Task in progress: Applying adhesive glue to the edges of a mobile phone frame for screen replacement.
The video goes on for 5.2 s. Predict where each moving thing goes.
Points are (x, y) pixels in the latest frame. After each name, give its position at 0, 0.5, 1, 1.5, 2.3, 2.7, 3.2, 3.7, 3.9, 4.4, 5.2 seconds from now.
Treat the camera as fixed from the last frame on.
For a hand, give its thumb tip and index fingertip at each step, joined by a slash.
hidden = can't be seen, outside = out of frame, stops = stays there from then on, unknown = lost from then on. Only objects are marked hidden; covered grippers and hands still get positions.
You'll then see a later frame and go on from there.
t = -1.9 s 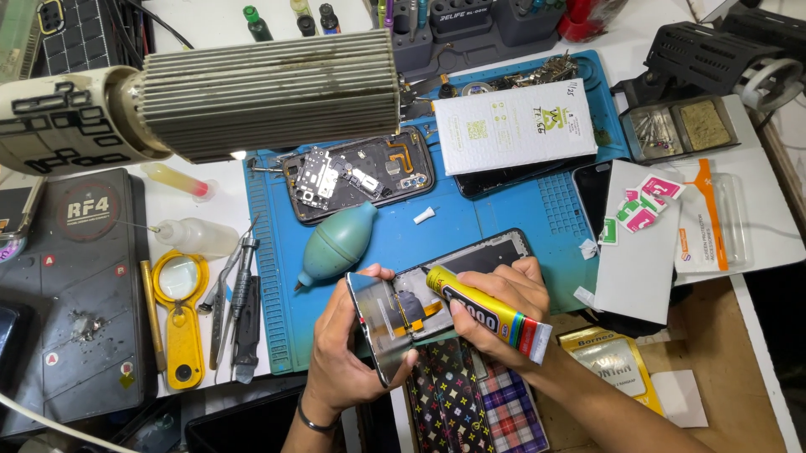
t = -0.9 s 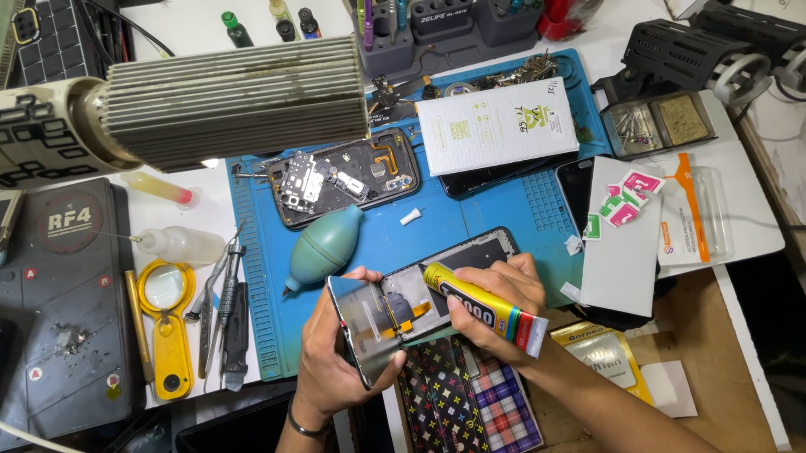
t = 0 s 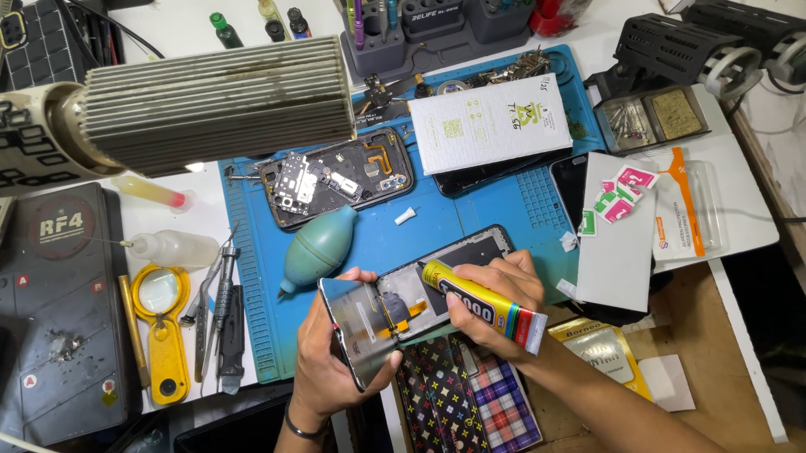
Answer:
yellow T-7000 glue tube: (481, 306) (486, 304) (491, 303) (494, 301) (500, 299) (501, 297) (502, 297) (507, 296) stops
right hand: (450, 293)/(456, 271) (453, 292)/(459, 270) (457, 290)/(464, 268) (461, 289)/(468, 266) (467, 286)/(474, 266) (468, 285)/(475, 265) (469, 286)/(476, 264) (473, 283)/(480, 262) (473, 282)/(481, 262) stops

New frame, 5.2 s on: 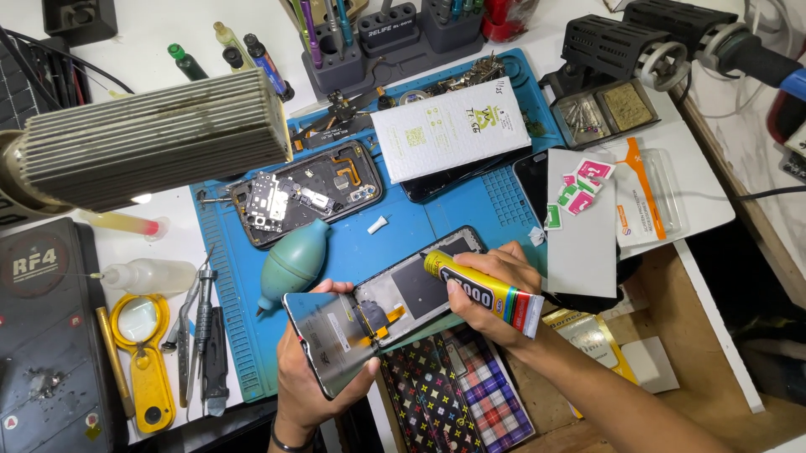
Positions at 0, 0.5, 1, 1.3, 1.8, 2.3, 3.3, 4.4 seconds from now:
yellow T-7000 glue tube: (482, 291) (486, 291) (489, 290) (490, 290) (493, 289) (496, 287) (501, 283) (506, 281)
right hand: (450, 281)/(456, 261) (453, 278)/(459, 259) (458, 276)/(463, 258) (459, 276)/(464, 257) (461, 275)/(468, 254) (464, 274)/(471, 254) (470, 270)/(477, 251) (474, 268)/(484, 248)

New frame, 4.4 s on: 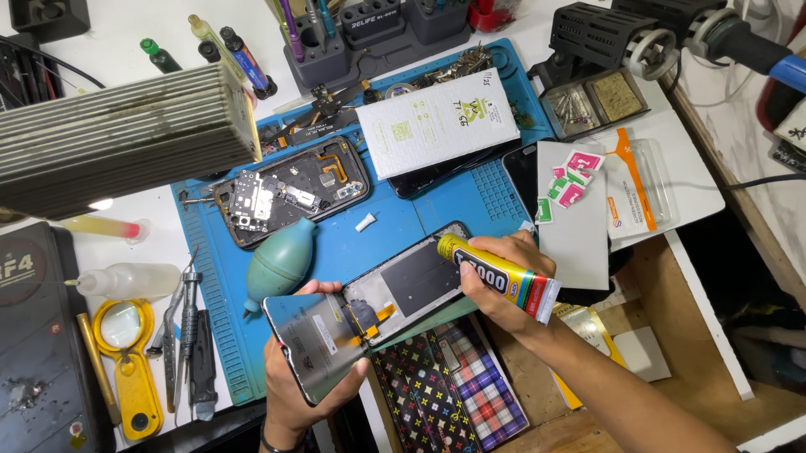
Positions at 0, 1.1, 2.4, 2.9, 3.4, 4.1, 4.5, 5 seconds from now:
yellow T-7000 glue tube: (496, 276) (502, 272) (509, 269) (512, 267) (514, 266) (518, 265) (520, 265) (524, 265)
right hand: (464, 263)/(474, 242) (469, 260)/(481, 238) (475, 255)/(486, 234) (478, 254)/(490, 233) (480, 252)/(493, 230) (484, 252)/(497, 229) stops

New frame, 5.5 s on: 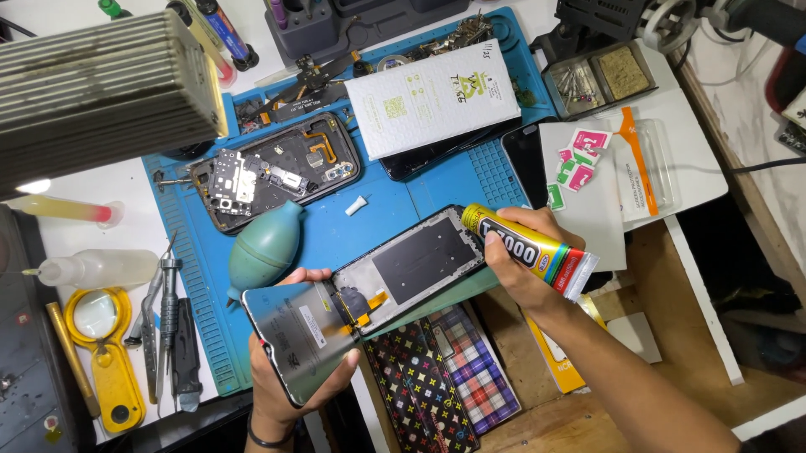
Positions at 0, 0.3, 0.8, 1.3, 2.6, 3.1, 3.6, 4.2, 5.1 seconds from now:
yellow T-7000 glue tube: (526, 249) (530, 250) (531, 249) (534, 249) (542, 252) (546, 255) (548, 255) (551, 256) (562, 237)
phone screen panel with silver back: (298, 336) (298, 337) (297, 338) (298, 339) (301, 340) (302, 341) (300, 340) (299, 341) (281, 341)
right hand: (491, 235)/(503, 212) (494, 237)/(505, 214) (494, 235)/(506, 213) (497, 235)/(507, 213) (503, 237)/(515, 216) (505, 238)/(518, 217) (508, 240)/(521, 219) (511, 242)/(523, 220) (530, 225)/(544, 202)

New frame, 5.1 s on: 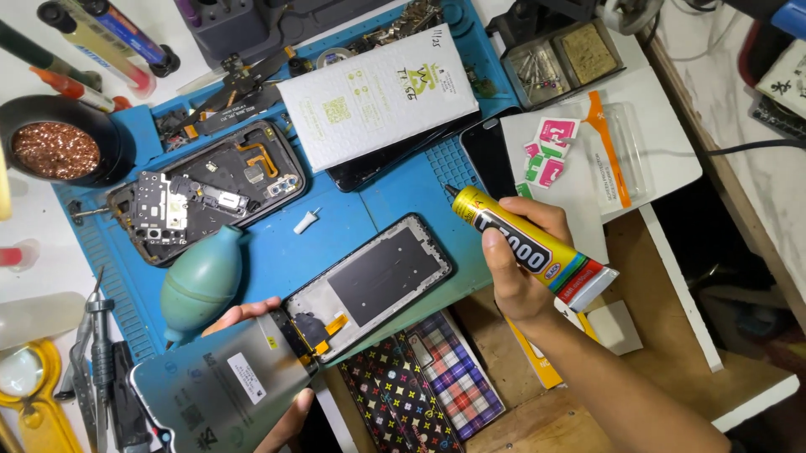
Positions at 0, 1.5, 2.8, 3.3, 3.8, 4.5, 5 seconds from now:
yellow T-7000 glue tube: (529, 245) (570, 226) (503, 245) (503, 244) (540, 231) (660, 241) (790, 372)
phone screen panel with silver back: (224, 390) (248, 370) (247, 376) (247, 374) (247, 372) (244, 365) (231, 364)
left hand: (301, 388)/(237, 308) (308, 396)/(244, 313) (309, 393)/(242, 314) (309, 392)/(243, 313) (308, 395)/(246, 313) (302, 407)/(253, 326) (304, 396)/(239, 315)
right hand: (494, 235)/(508, 207) (523, 212)/(535, 183) (461, 239)/(469, 209) (460, 238)/(469, 207) (496, 219)/(506, 190) (607, 224)/(639, 180) (771, 351)/(801, 323)

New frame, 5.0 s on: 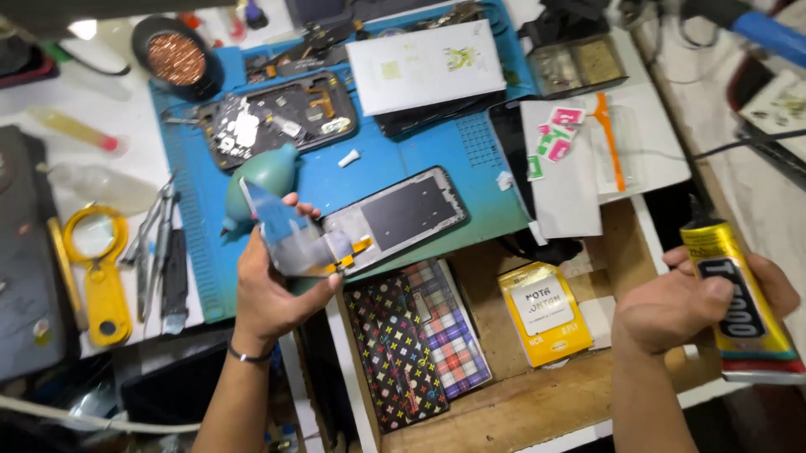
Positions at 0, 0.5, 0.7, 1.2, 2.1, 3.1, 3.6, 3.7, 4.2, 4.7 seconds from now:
yellow T-7000 glue tube: (737, 302) (699, 285) (697, 288) (505, 294) (437, 293) stops
phone screen panel with silver back: (286, 235) (278, 231) (273, 230) (284, 226) (283, 253) (284, 262) (282, 260) stops
right hand: (722, 281)/(749, 266) (677, 269)/(698, 252) (678, 272)/(697, 256) (472, 287)/(477, 253) (410, 302)/(408, 276) (405, 299)/(406, 272) stops

